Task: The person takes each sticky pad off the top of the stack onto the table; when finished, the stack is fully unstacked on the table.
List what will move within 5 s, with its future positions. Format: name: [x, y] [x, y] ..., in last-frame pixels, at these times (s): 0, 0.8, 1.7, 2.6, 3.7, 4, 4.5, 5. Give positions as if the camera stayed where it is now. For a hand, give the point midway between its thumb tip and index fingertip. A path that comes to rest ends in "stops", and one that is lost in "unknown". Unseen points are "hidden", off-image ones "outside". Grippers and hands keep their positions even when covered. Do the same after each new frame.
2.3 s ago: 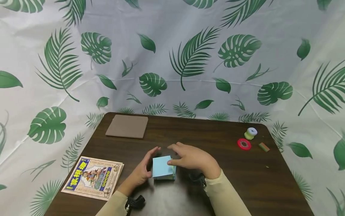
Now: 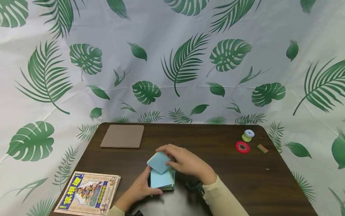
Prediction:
blue sticky pad: [160, 162] [173, 148] [173, 136] [169, 136] stops
right hand: [163, 157] [178, 141] [181, 140] [174, 147] [170, 155] [166, 160] [162, 171] [163, 176]

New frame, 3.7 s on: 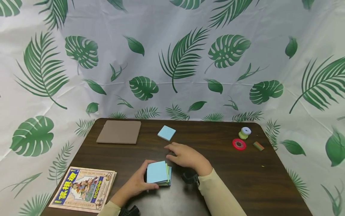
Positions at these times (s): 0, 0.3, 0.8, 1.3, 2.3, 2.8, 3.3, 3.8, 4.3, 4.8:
blue sticky pad: [157, 172] [157, 172] [156, 171] [157, 172] [161, 165] [162, 163] [162, 151] [174, 134] [183, 134] [181, 132]
right hand: [167, 152] [162, 156] [159, 168] [159, 173] [165, 166] [164, 163] [164, 148] [177, 134] [188, 133] [186, 134]

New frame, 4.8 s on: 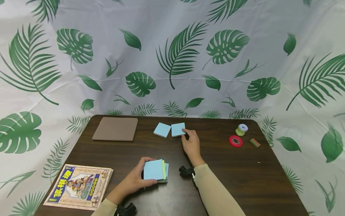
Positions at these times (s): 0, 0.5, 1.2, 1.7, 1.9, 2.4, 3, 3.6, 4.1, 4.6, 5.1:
blue sticky pad: [153, 170] [153, 170] [153, 170] [153, 170] [153, 170] [153, 170] [155, 168] [159, 164] [164, 154] [174, 142] [192, 131]
right hand: [184, 132] [180, 134] [179, 136] [172, 149] [168, 156] [161, 168] [160, 168] [163, 163] [168, 152] [180, 143] [196, 133]

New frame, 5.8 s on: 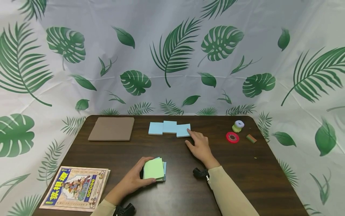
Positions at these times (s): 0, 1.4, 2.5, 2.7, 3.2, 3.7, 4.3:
green sticky pad: [154, 169] [154, 169] [152, 168] [152, 168] [154, 167] [156, 161] [162, 150]
right hand: [188, 135] [178, 140] [159, 164] [157, 167] [158, 166] [161, 160] [168, 148]

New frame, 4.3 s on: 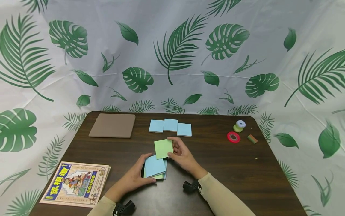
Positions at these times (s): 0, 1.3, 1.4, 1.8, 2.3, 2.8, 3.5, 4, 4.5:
green sticky pad: [164, 148] [202, 126] stops
right hand: [169, 147] [206, 129] [204, 129] [202, 132] [196, 130] [177, 139] [161, 160] [161, 163] [162, 160]

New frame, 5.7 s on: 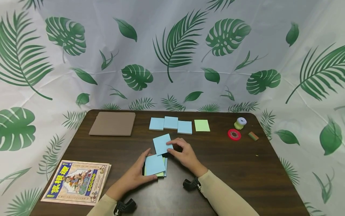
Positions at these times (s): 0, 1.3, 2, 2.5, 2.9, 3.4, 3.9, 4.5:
blue sticky pad: [155, 164] [155, 164] [155, 164] [155, 164] [155, 164] [155, 164] [159, 161] [165, 164]
right hand: [169, 148] [168, 145] [168, 144] [167, 148] [162, 158] [160, 162] [163, 159] [168, 155]

